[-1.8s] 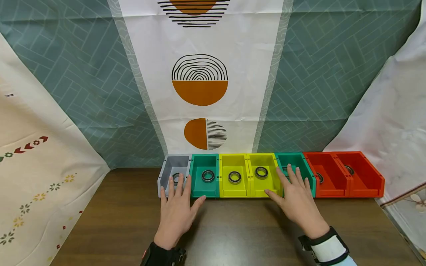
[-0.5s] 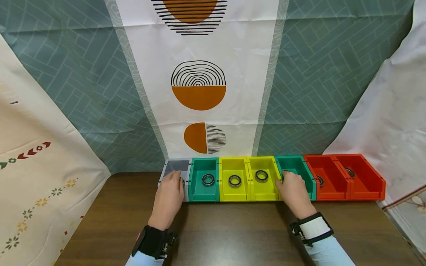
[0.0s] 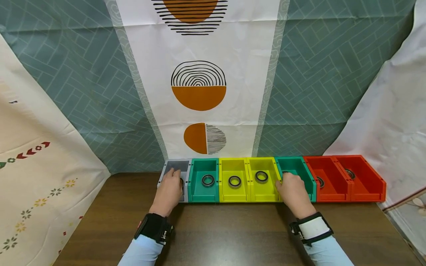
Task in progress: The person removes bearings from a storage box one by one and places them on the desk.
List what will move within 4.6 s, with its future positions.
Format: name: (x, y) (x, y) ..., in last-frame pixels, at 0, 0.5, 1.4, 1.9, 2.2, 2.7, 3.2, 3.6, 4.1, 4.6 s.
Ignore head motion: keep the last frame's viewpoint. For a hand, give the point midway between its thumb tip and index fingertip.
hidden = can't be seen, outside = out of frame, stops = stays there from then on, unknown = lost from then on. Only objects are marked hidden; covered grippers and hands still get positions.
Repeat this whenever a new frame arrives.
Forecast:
black and silver ring bearing: (180, 183) hidden hidden hidden (179, 178) (178, 177) (175, 170) (184, 178) (196, 198) (203, 217)
left hand: (178, 177) (180, 180) (181, 185) (181, 181) (181, 180) (180, 173) (176, 167) (190, 176) (200, 199) (205, 221)

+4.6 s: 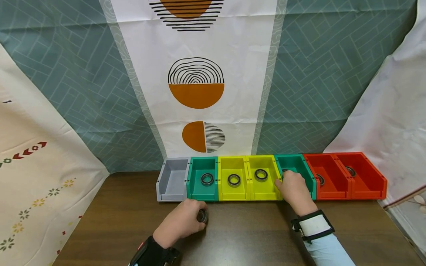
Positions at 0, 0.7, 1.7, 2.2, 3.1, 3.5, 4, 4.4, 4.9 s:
left hand: (204, 220) (199, 224) (205, 192) (207, 175) (212, 177) (213, 181) (209, 183) (208, 181) (207, 176)

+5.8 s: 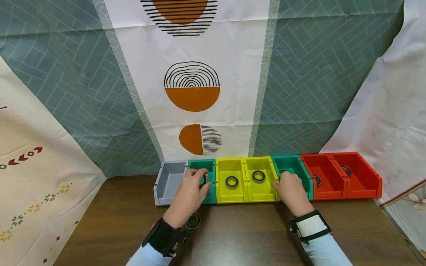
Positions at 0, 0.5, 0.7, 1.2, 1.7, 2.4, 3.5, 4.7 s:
black and silver ring bearing: (202, 180) (201, 190) (205, 194) (214, 208) (215, 215) (216, 218) stops
left hand: (207, 178) (207, 188) (211, 193) (217, 210) (217, 217) (217, 220) (218, 223) (236, 180)

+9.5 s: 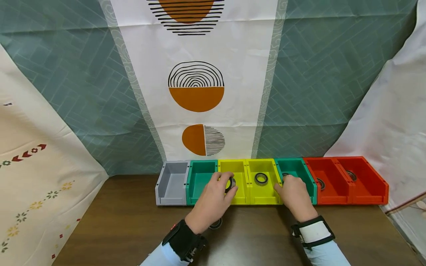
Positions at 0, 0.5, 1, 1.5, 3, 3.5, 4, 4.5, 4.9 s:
black and silver ring bearing: (229, 184) (232, 195) (234, 202) (237, 212) (239, 220) (234, 221) stops
left hand: (234, 183) (236, 196) (237, 203) (239, 212) (238, 225) (239, 210) (224, 180) (222, 179) (219, 182)

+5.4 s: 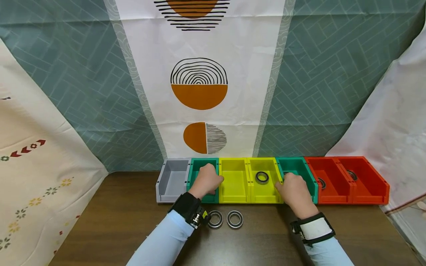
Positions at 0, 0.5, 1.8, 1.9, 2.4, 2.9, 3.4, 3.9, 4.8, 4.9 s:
black and silver ring bearing: (262, 177) (262, 177) (261, 176) (261, 176) (258, 180) (258, 185) (260, 186) (263, 179) (261, 196) (260, 200)
right hand: (278, 186) (268, 170) (254, 180) (254, 180) (253, 183) (255, 188) (256, 190) (258, 179) (255, 196) (253, 200)

